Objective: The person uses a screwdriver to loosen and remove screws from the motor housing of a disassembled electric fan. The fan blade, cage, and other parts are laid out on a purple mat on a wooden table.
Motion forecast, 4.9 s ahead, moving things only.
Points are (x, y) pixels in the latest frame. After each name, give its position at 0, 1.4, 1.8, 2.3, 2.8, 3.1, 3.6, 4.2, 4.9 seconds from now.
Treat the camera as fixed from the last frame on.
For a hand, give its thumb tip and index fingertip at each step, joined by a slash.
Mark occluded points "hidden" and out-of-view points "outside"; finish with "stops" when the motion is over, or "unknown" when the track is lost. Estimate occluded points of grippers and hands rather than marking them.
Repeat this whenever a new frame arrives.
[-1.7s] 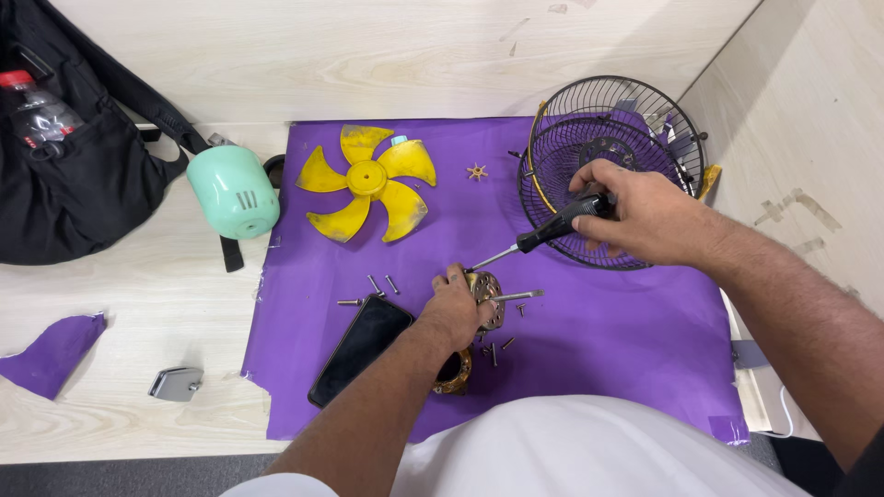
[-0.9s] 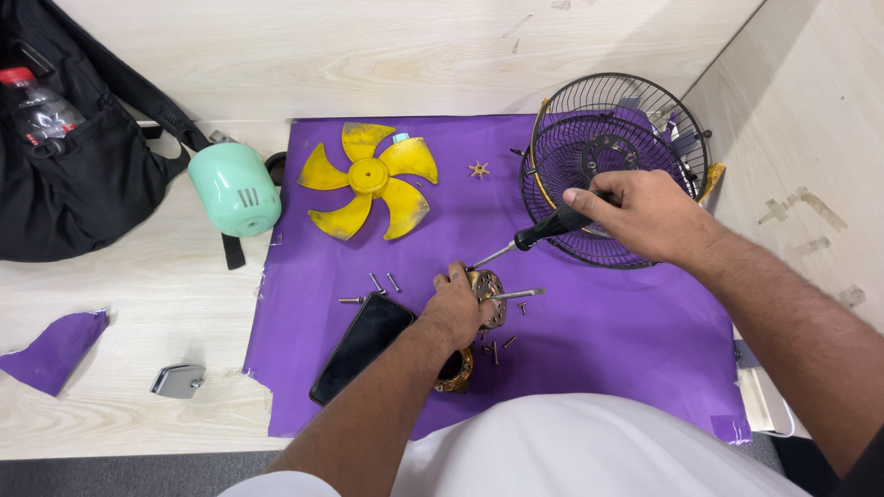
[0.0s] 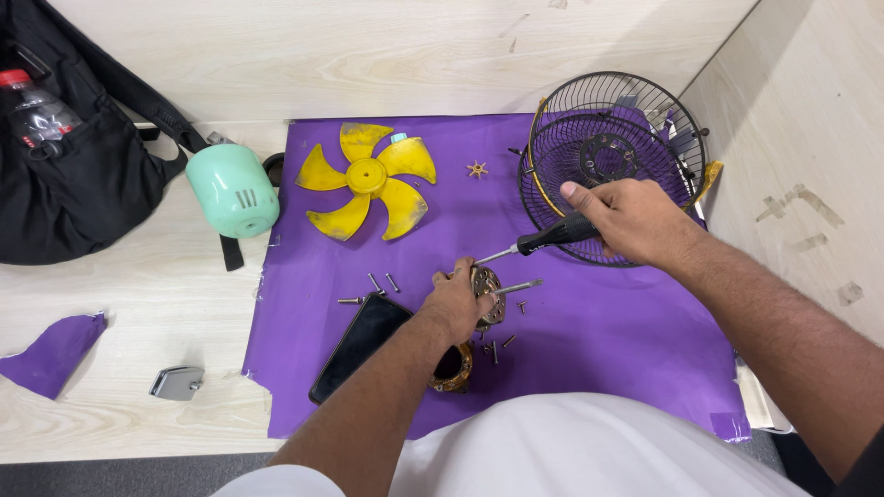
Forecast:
right hand: (567, 190)/(586, 219) (572, 242)/(579, 208) (568, 215)/(593, 227) (567, 233)/(578, 225) (570, 251)/(584, 224) (568, 250)/(578, 221) (566, 247)/(576, 220) (575, 248)/(578, 215) (577, 247)/(591, 232)

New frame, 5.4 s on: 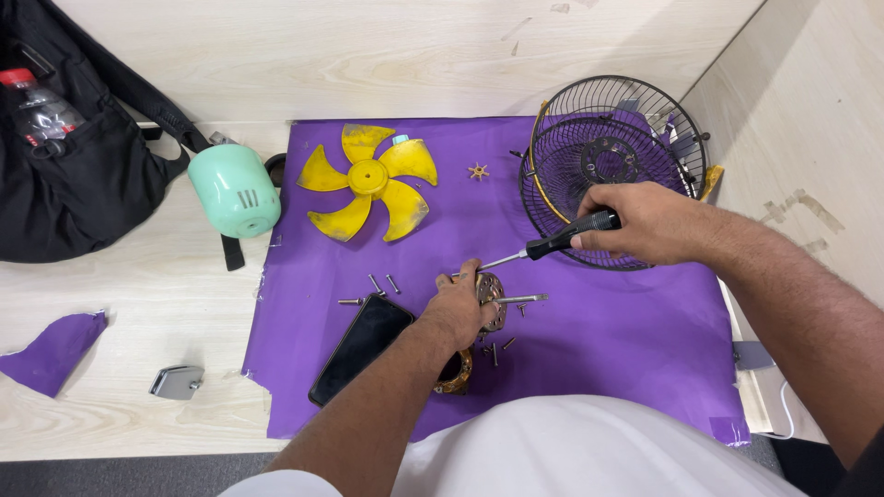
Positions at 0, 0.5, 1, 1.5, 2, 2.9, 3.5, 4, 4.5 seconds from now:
left hand: (492, 310)/(474, 262) (493, 311)/(474, 261) (492, 311)/(472, 262) (493, 311)/(473, 263) (491, 312)/(470, 262) (493, 308)/(462, 262) (490, 312)/(452, 274) (491, 315)/(453, 269) (492, 314)/(469, 264)
right hand: (575, 246)/(589, 226) (576, 249)/(586, 225) (578, 248)/(583, 217) (574, 254)/(586, 227) (568, 251)/(570, 211) (567, 232)/(593, 240) (574, 251)/(588, 234) (570, 245)/(586, 232) (563, 241)/(572, 216)

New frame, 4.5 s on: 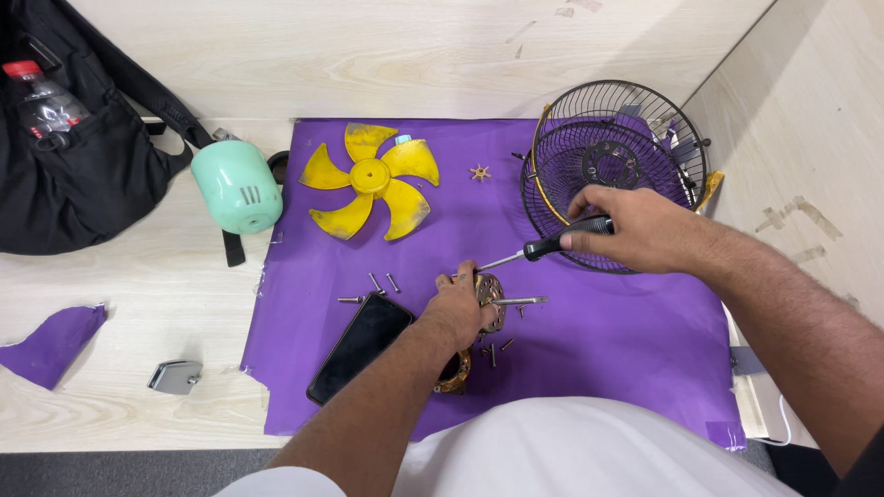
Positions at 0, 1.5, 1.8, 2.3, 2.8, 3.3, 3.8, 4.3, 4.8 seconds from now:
right hand: (563, 243)/(572, 218) (575, 260)/(583, 231) (572, 243)/(593, 238) (567, 244)/(582, 235) (575, 243)/(584, 227) (567, 229)/(581, 217) (569, 244)/(586, 228) (569, 250)/(583, 220) (571, 233)/(591, 239)

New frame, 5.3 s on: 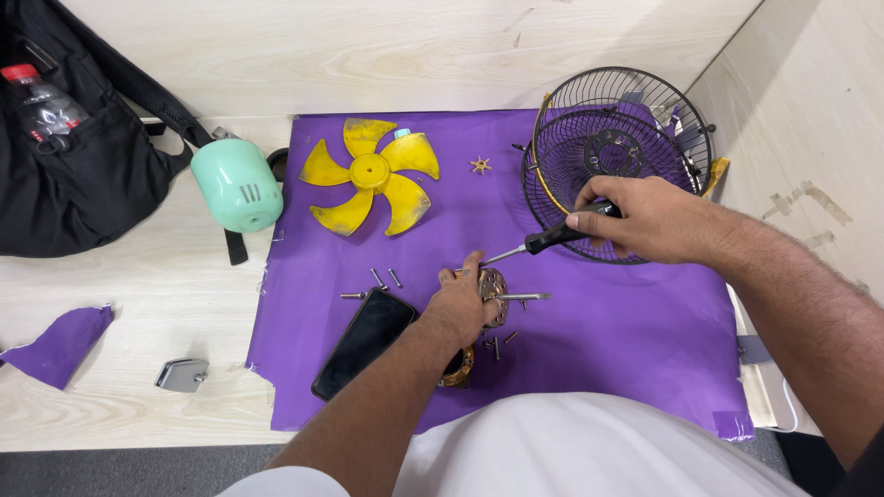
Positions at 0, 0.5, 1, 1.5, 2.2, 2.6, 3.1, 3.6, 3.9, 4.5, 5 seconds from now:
left hand: (494, 308)/(474, 252) (490, 312)/(479, 257) (494, 307)/(474, 257) (493, 305)/(475, 256) (493, 308)/(475, 257) (494, 305)/(473, 253) (492, 305)/(474, 256) (489, 307)/(473, 258) (489, 312)/(480, 261) (494, 304)/(453, 269) (496, 305)/(455, 265)
right hand: (570, 221)/(587, 219) (582, 242)/(575, 207) (570, 233)/(589, 210) (576, 208)/(605, 232) (576, 213)/(604, 221) (573, 228)/(595, 216) (573, 239)/(587, 219) (575, 239)/(584, 203) (570, 232)/(592, 220) (572, 222)/(598, 231) (577, 231)/(587, 222)

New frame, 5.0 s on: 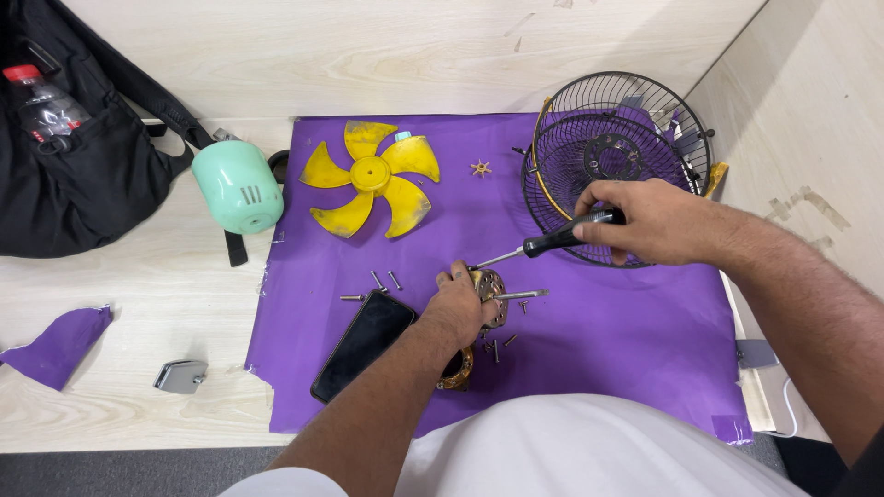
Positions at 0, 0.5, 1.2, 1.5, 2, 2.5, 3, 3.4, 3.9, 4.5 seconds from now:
left hand: (496, 307)/(455, 268) (495, 309)/(456, 266) (491, 313)/(457, 269) (493, 311)/(456, 267) (491, 313)/(458, 273) (497, 310)/(474, 260) (495, 309)/(474, 261) (492, 311)/(474, 265) (495, 308)/(476, 255) (494, 309)/(476, 257)
right hand: (577, 234)/(587, 224) (575, 236)/(593, 226) (575, 245)/(580, 214) (573, 229)/(586, 217) (575, 240)/(586, 212) (571, 214)/(600, 233) (581, 218)/(592, 215) (578, 205)/(594, 214) (578, 213)/(601, 226) (587, 205)/(603, 242)

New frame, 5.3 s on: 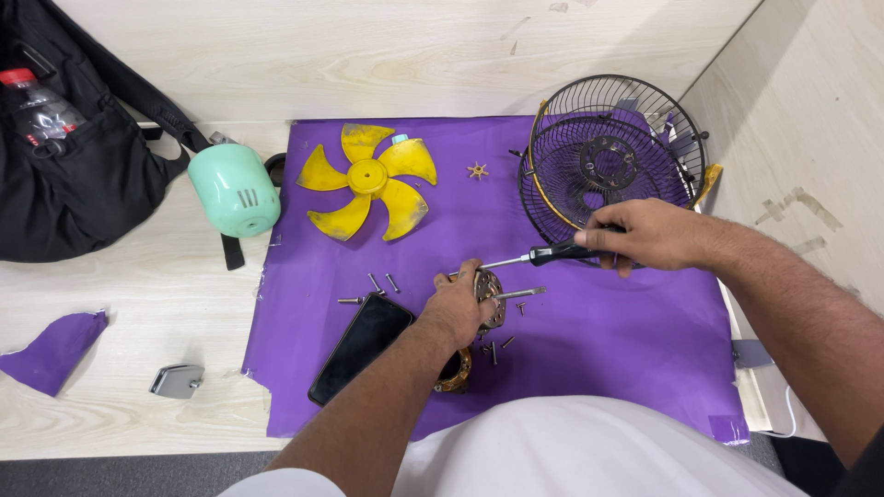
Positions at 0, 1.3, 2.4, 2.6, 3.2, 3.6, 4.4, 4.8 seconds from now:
left hand: (490, 306)/(473, 265) (490, 307)/(461, 265) (489, 310)/(476, 271) (476, 330)/(492, 313) (479, 325)/(494, 315) (464, 330)/(493, 319) (490, 320)/(494, 300) (498, 316)/(490, 293)
right hand: (578, 239)/(594, 249) (569, 239)/(594, 239) (571, 244)/(591, 240) (573, 253)/(575, 216) (565, 240)/(587, 237) (574, 243)/(591, 234) (570, 239)/(584, 224) (568, 231)/(586, 225)

